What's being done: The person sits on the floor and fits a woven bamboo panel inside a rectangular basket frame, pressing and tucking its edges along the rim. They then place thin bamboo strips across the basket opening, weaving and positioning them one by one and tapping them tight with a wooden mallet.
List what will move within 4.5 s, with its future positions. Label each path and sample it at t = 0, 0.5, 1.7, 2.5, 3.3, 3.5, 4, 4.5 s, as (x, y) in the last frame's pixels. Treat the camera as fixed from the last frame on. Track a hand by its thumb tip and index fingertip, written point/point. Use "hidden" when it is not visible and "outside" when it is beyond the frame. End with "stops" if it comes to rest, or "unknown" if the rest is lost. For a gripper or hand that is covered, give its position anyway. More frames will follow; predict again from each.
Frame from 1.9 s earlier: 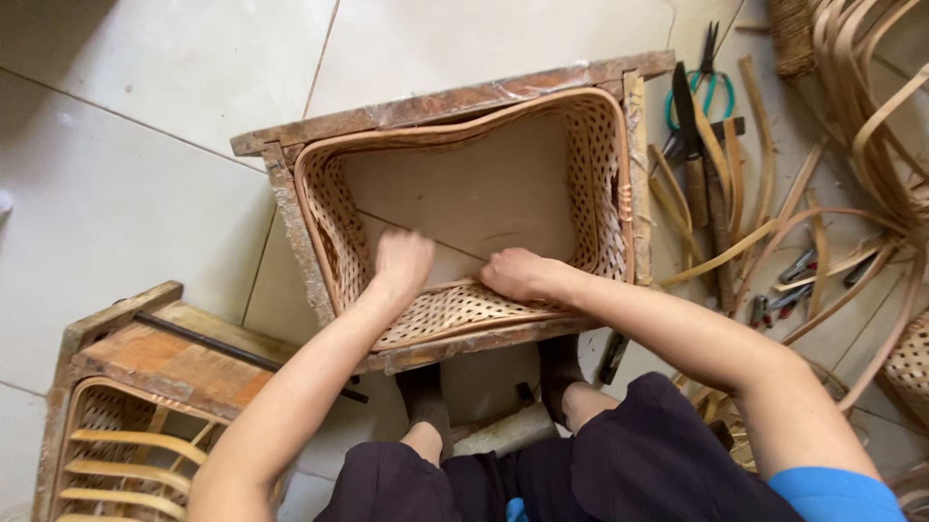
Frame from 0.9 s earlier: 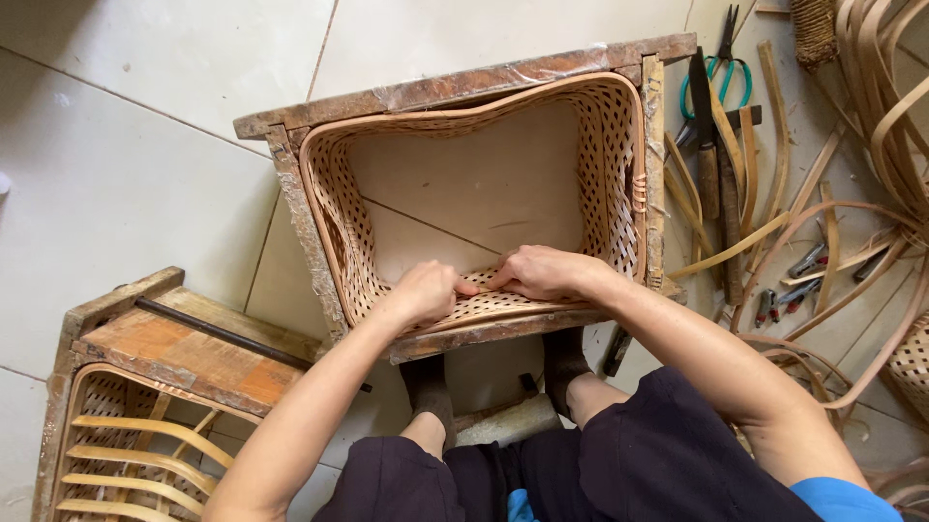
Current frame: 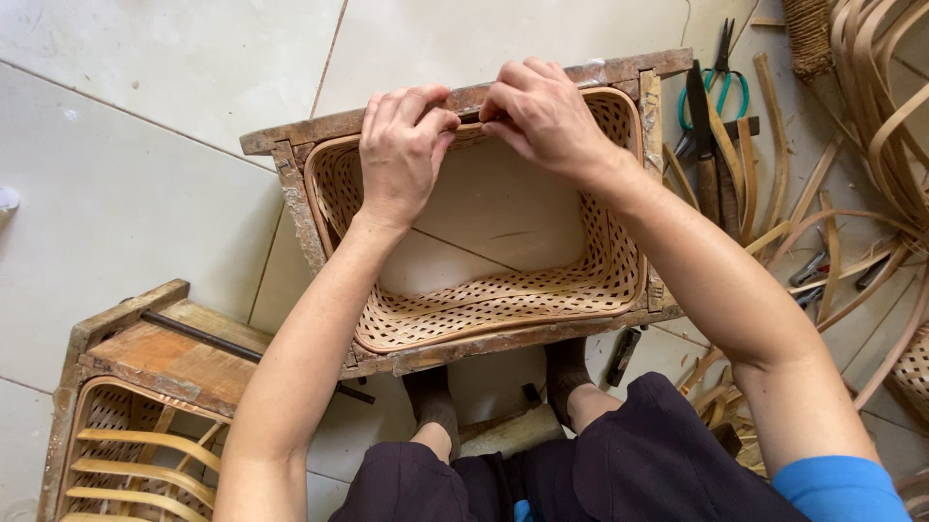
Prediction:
woven bamboo basket panel: (473, 222) (471, 222) (431, 230) (473, 225) (498, 211) (498, 208) (497, 210) (496, 217)
bamboo rim hoop: hidden hidden hidden (824, 171) (551, 199) (538, 188) (513, 185) (510, 196)
left hand: (452, 125)/(449, 119) (477, 325)/(474, 298) (446, 368)/(462, 333) (540, 306)/(538, 248) (410, 335)/(407, 319) (400, 336)/(397, 321) (413, 351)/(400, 320) (411, 359)/(400, 330)
right hand: (480, 124)/(489, 111) (499, 316)/(493, 296) (750, 219)/(776, 195) (626, 270)/(618, 265) (487, 336)/(435, 314) (470, 327)/(421, 315) (449, 333)/(420, 320) (502, 263)/(471, 252)

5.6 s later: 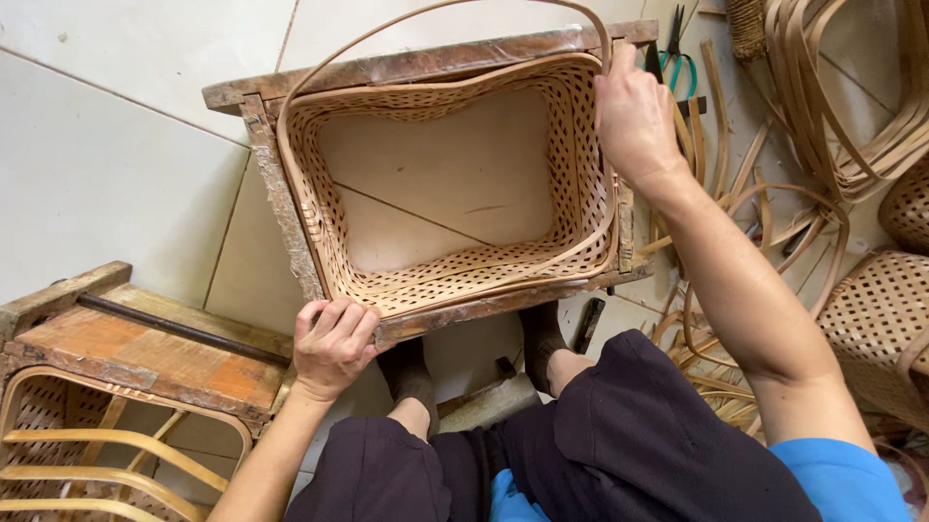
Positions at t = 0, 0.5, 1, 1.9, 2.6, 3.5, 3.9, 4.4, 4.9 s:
rectangular wooden frame: (447, 186) (453, 193) (449, 188) (453, 192) (451, 200) (453, 203) (445, 208) stops
woven bamboo basket panel: (447, 188) (452, 190) (448, 187) (453, 194) (449, 190) (453, 203) (444, 212) stops
bamboo rim hoop: (447, 157) (446, 159) (446, 164) (456, 169) (448, 166) (456, 191) (454, 201) (463, 207) (444, 206)
left hand: (393, 333)/(371, 311) (402, 329)/(370, 305) (406, 326)/(367, 303) (410, 326)/(391, 301) (399, 333)/(376, 310) (410, 338)/(386, 315) (301, 165)/(264, 161) (310, 169)/(257, 174) (442, 150)/(473, 102)
right hand: (600, 77)/(618, 76) (590, 226)/(595, 162) (595, 265)/(580, 247) (576, 268)/(584, 249) (500, 276)/(502, 269) (443, 94)/(430, 81) (456, 142)/(447, 131) (457, 158)/(452, 150) (490, 148)/(482, 115)

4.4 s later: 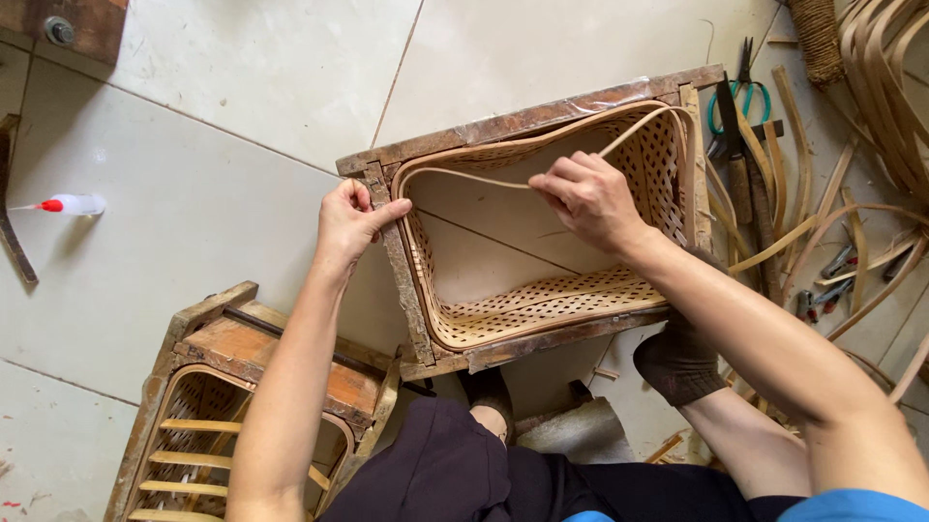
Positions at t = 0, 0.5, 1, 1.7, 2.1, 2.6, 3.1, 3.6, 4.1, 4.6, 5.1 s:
bamboo rim hoop: (544, 232) (528, 231) (528, 224) (521, 230) (522, 225) (531, 223) (531, 228) (528, 233) (526, 233) stops
left hand: (406, 202)/(363, 208) (524, 181)/(555, 136) (545, 167)/(561, 142) (546, 195)/(544, 197) (556, 166)/(544, 176) (554, 171)/(538, 176) (552, 181)/(538, 100) (563, 169)/(524, 103) (561, 171)/(521, 109) (561, 171)/(520, 110) (550, 158)/(518, 119)
right hand: (538, 187)/(534, 180) (572, 176)/(567, 147) (674, 197)/(701, 177) (681, 170)/(683, 168) (678, 176)/(692, 177) (722, 304)/(710, 276) (593, 339)/(592, 312) (522, 345)/(525, 328) (511, 325)/(516, 309) (508, 315)/(513, 294) (509, 322)/(518, 305)

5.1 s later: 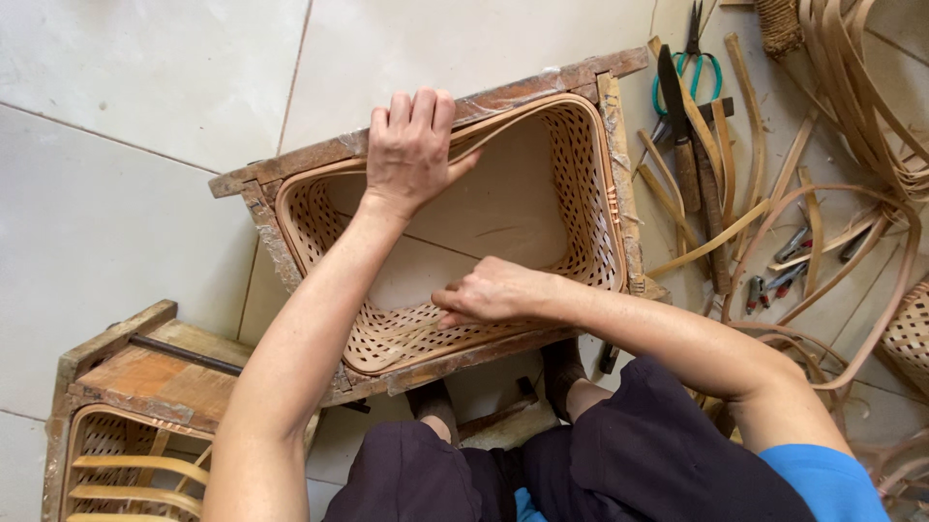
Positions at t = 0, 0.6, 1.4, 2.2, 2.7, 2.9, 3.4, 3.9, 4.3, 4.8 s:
woven bamboo basket panel: (451, 235) (467, 230) (475, 222) (480, 220) (444, 232) (444, 234) (444, 234) (437, 234) (467, 225) (474, 223)
bamboo rim hoop: (451, 229) (435, 228) (414, 233) (423, 232) (433, 234) (437, 235) (441, 232) (436, 233) (436, 224) (386, 223)
left hand: (480, 148)/(437, 107) (299, 184)/(281, 180) (299, 188)/(289, 180) (375, 341)/(361, 344) (504, 329)/(508, 309) (504, 325)/(506, 310) (499, 325)/(499, 311) (501, 328)/(500, 314) (498, 331)/(503, 294) (499, 326)/(503, 303)
right hand: (442, 328)/(456, 306) (429, 165)/(429, 154) (436, 160)/(436, 153) (465, 328)/(452, 315) (628, 295)/(628, 290) (625, 298)/(630, 292) (617, 282)/(625, 272) (609, 275)/(623, 266) (427, 267)/(435, 251) (287, 275)/(320, 265)

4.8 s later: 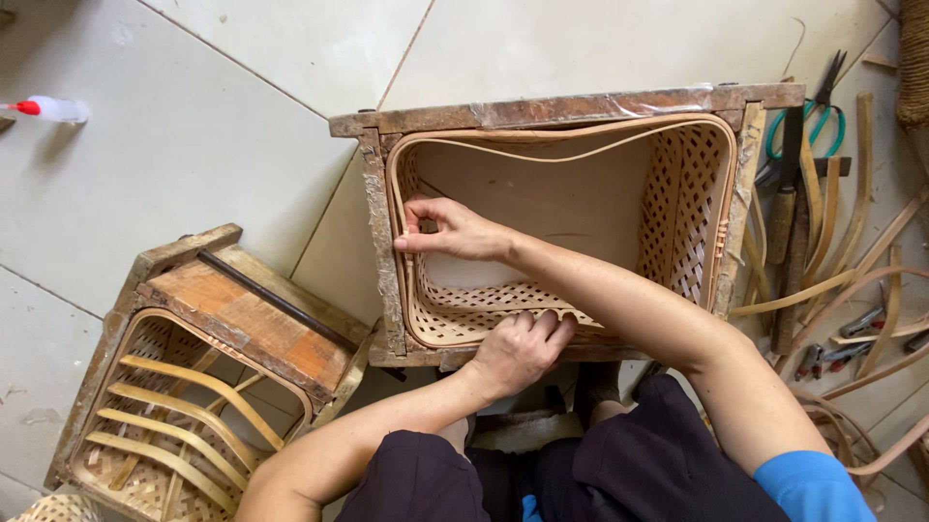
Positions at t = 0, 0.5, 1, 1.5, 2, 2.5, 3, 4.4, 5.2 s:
rectangular wooden frame: (559, 232) (550, 238) (486, 176) (491, 152) (503, 203) (525, 227) (519, 258) stops
woven bamboo basket panel: (559, 235) (543, 239) (450, 168) (462, 136) (494, 188) (525, 220) (519, 258) stops
bamboo rim hoop: (559, 232) (548, 237) (489, 177) (521, 257) stops
curved yellowish bamboo strip: (794, 297) (794, 297) (794, 297) (822, 365) (843, 389) outside hidden outside hidden
left hand: (552, 342)/(563, 320) (543, 352)/(555, 329) (443, 319)/(491, 269) (528, 326)/(546, 263) (554, 365)/(539, 333) (612, 338)/(600, 321) (702, 359)/(713, 300) (645, 196)/(618, 117) (609, 249)/(606, 172)
right hand: (377, 246)/(405, 242) (379, 248)/(398, 239) (817, 218)/(820, 209) (780, 258)/(785, 243) (818, 260)/(836, 236) outside outside (518, 186)/(514, 177) (426, 312)/(419, 284)

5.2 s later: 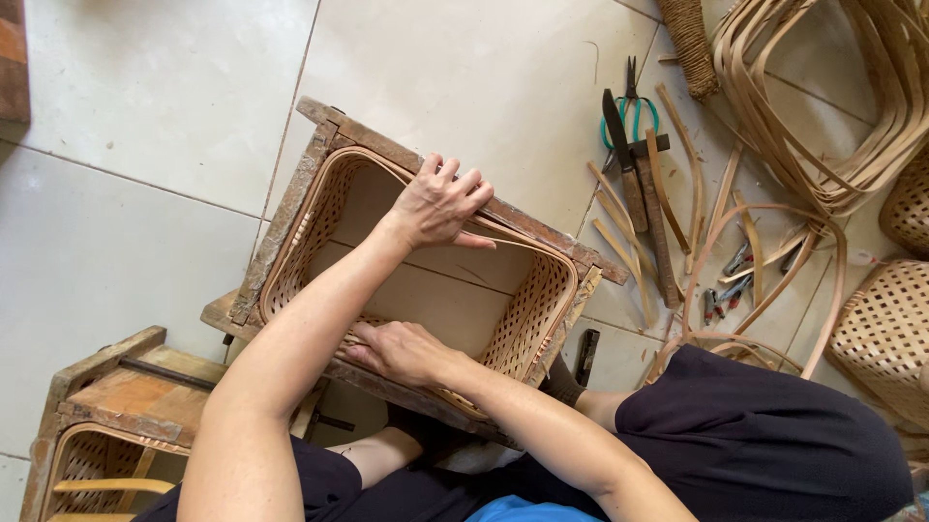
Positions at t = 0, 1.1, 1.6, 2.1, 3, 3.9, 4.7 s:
curved yellowish bamboo strip: hidden hidden (512, 316) (457, 246) (420, 238) (440, 231) (448, 241)
left hand: (499, 249)/(477, 185) (504, 244)/(476, 190) (475, 223)/(442, 166) (541, 283)/(540, 267) (519, 267)/(516, 257) (520, 252)/(514, 259) (496, 369)/(493, 356)
right hand: (351, 348)/(341, 325) (350, 346)/(343, 327) (430, 112)/(434, 105) (379, 172)/(399, 156) (365, 188)/(362, 172) (482, 184)/(471, 151) (680, 222)/(689, 224)

